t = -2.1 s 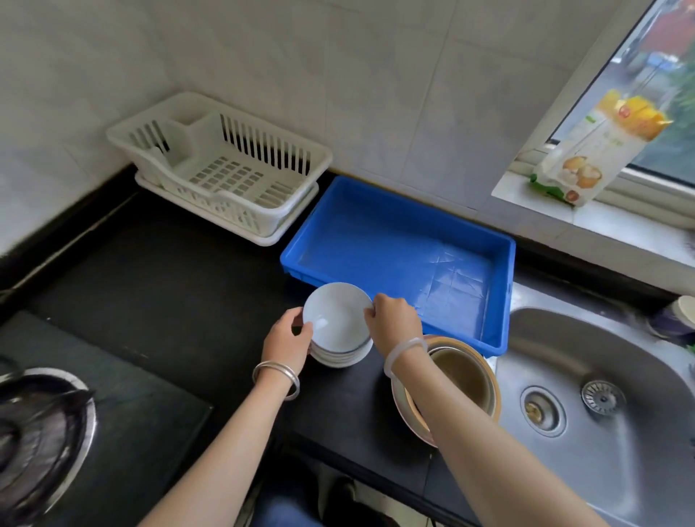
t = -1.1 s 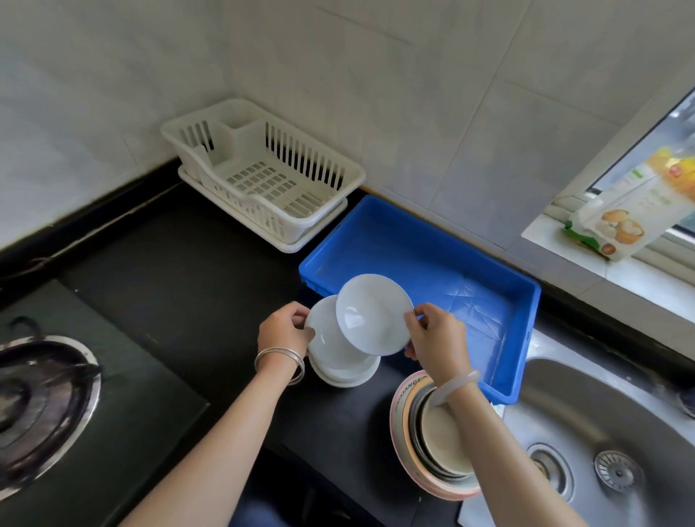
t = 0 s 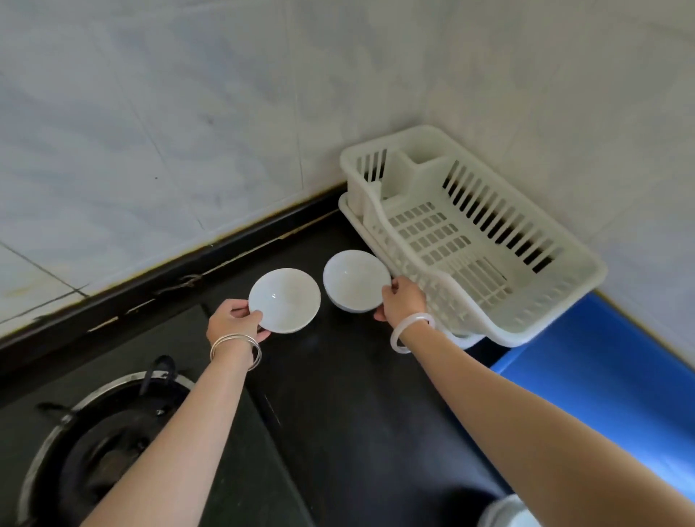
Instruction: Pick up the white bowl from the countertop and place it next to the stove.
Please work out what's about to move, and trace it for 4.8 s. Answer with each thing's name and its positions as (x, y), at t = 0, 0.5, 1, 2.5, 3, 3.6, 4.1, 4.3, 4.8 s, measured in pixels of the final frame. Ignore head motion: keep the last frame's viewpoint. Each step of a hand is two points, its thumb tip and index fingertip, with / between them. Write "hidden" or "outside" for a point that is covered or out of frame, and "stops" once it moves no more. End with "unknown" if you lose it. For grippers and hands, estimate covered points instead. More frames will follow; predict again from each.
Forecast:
small white bowl: (356, 280) (344, 272) (343, 270) (314, 228) stops
white bowl: (285, 300) (280, 288) (278, 286) (260, 256) stops
small white bowl: hidden hidden hidden outside outside outside outside outside (438, 363)
white bowl: hidden hidden hidden hidden hidden outside outside outside (347, 376)
left hand: (262, 317)/(253, 303) (258, 304)/(248, 292) (276, 307)/(258, 300) (323, 334)/(327, 321) (509, 521)/(512, 502) outside/(501, 515) (506, 525)/(515, 515) (485, 490)/(498, 478) (306, 379)/(306, 362)
right hand: (389, 286)/(385, 287) (375, 276)/(371, 279) (364, 287)/(370, 272) (378, 284)/(365, 285) outside/(590, 521) outside outside outside (494, 375)/(486, 366)

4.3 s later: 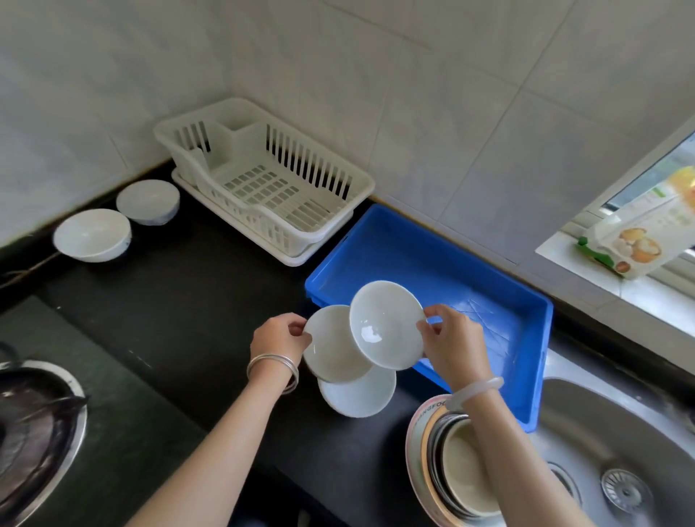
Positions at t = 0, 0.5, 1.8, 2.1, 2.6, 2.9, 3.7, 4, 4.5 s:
small white bowl: (388, 325) (266, 270) (212, 251) (205, 243) (192, 230) stops
white bowl: (338, 343) (190, 295) (141, 276) (135, 268) stops
bluish white bowl: (357, 385) (357, 385) (357, 385) (357, 385) (357, 385) (357, 385) (357, 385) (356, 375) (372, 360)
left hand: (304, 334)/(312, 323) (156, 312)/(153, 300) (130, 299)/(121, 298) (128, 293)/(116, 289) (128, 289)/(114, 286) (128, 291)/(118, 288) (307, 365)/(309, 349) (322, 379)/(321, 359) (324, 376)/(321, 359)
right hand: (425, 320)/(418, 317) (297, 260)/(294, 258) (226, 262)/(237, 251) (219, 255)/(229, 246) (207, 242)/(216, 234) (206, 236)/(216, 234) (379, 356)/(376, 347) (389, 371)/(393, 367) (408, 354)/(406, 352)

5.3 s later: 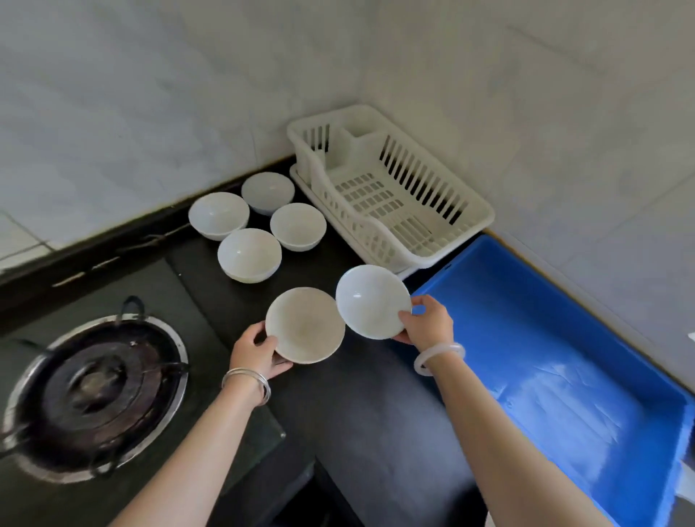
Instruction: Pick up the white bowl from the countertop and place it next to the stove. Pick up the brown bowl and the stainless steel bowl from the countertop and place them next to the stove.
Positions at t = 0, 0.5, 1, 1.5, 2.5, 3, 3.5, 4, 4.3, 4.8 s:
bluish white bowl: (374, 302) (346, 277) (342, 279) (337, 271) (334, 266) stops
large white bowl: (305, 325) (278, 306) (276, 306) (278, 302) stops
brown bowl: hidden hidden hidden hidden hidden hidden hidden hidden outside (564, 524)
left hand: (276, 339)/(274, 321) (252, 324)/(247, 309) (254, 325)/(245, 316) (264, 327)/(252, 316) (296, 356)/(293, 343) (511, 490)/(514, 478) outside/(552, 521) outside outside (529, 485)/(528, 491)
right hand: (403, 313)/(404, 304) (372, 290)/(374, 281) (364, 294)/(366, 288) (356, 290)/(358, 284) (382, 306)/(375, 305) (590, 513)/(580, 499) outside outside outside outside

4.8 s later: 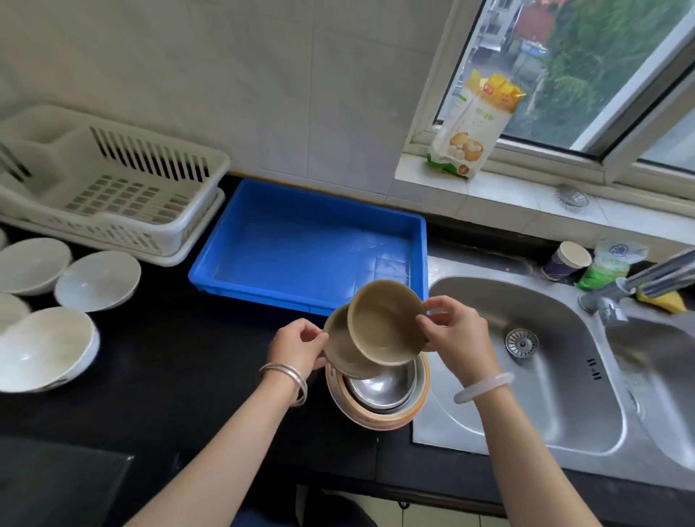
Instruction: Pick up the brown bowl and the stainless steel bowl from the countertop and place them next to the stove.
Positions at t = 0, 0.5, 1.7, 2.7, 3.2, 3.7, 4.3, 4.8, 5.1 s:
small brown bowl: (388, 323) (243, 303) (161, 305) stops
brown bowl: (356, 342) (201, 352) (138, 368) (129, 368) stops
stainless steel bowl: (382, 380) (382, 380) (382, 380) (382, 380) (391, 367) (413, 365) (409, 358) (317, 314) (255, 320)
stainless steel bowl: hidden hidden hidden hidden hidden (381, 378) (378, 366) (273, 348) (220, 384)
left hand: (325, 335)/(324, 339) (162, 372)/(163, 376) (95, 391)/(92, 387) (334, 340)/(336, 334) (353, 348)/(358, 337) (358, 351)/(361, 336) (351, 347)/(354, 344) (234, 352)/(234, 349) (181, 397)/(177, 394)
right hand: (419, 320)/(418, 313) (278, 300)/(275, 298) (193, 300)/(198, 296) (409, 344)/(407, 344) (421, 354)/(423, 356) (444, 362)/(447, 363) (443, 358)/(437, 353) (352, 314)/(348, 307) (290, 320)/(285, 315)

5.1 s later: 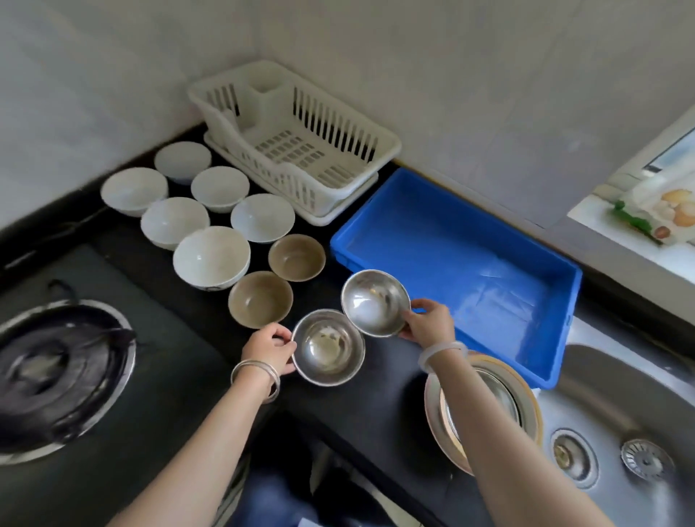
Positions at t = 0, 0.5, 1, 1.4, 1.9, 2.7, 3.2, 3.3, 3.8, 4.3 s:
stainless steel bowl: (376, 303) (339, 302) (342, 294) stops
stainless steel bowl: (327, 348) (304, 355) (306, 346) stops
stainless steel bowl: (482, 406) (482, 406) (482, 406) (482, 406) (482, 406) (489, 414) (518, 416) (519, 418) (532, 418) (554, 399)
large stainless steel bowl: hidden hidden hidden hidden hidden (479, 416) (479, 416) (479, 416) (486, 411) (488, 388)
left hand: (294, 344)/(294, 340) (272, 355)/(272, 349) (274, 344)/(274, 340) (273, 342)/(280, 341) (384, 346)/(387, 340) (452, 386)/(454, 370) (457, 389)/(454, 366) (453, 386)/(453, 365) (469, 371)/(470, 369) (462, 351)/(465, 350)
right hand: (405, 316)/(401, 310) (365, 313)/(366, 307) (366, 302)/(370, 299) (374, 301)/(375, 301) (497, 377)/(491, 377) (531, 434)/(537, 420) (564, 437)/(554, 440) (563, 439)/(554, 442) (574, 441)/(562, 445) (587, 419)/(582, 416)

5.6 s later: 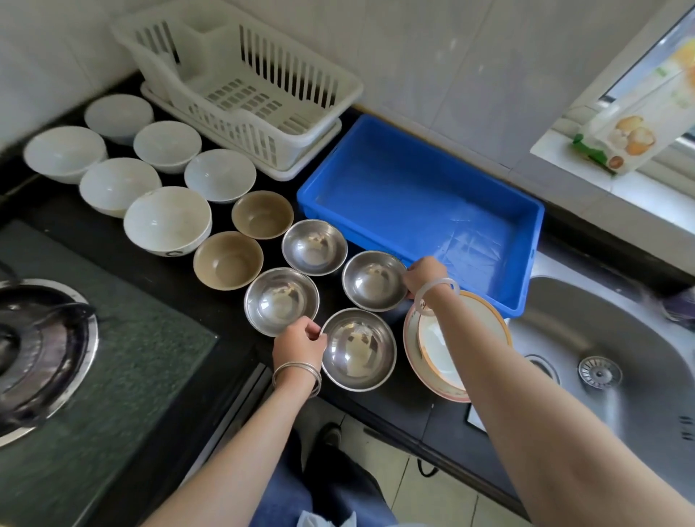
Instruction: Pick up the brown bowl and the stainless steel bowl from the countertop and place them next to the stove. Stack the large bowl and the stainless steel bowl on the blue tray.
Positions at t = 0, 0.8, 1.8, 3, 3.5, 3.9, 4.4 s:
large stainless steel bowl: (357, 349) (353, 347) (344, 344) stops
large orange-rimmed bowl: (464, 342) (464, 342) (466, 340) (559, 442) stops
left hand: (323, 333)/(321, 338) (313, 331)/(319, 323) (431, 322)/(429, 313) (528, 387)/(525, 387) (521, 394)/(517, 391) (481, 344)/(478, 328) (428, 327)/(421, 316)
right hand: (415, 280)/(412, 285) (407, 276)/(406, 284) (506, 356)/(510, 341) (619, 495)/(604, 470) (604, 489)/(592, 471) (584, 407)/(581, 389) (498, 332)/(492, 333)

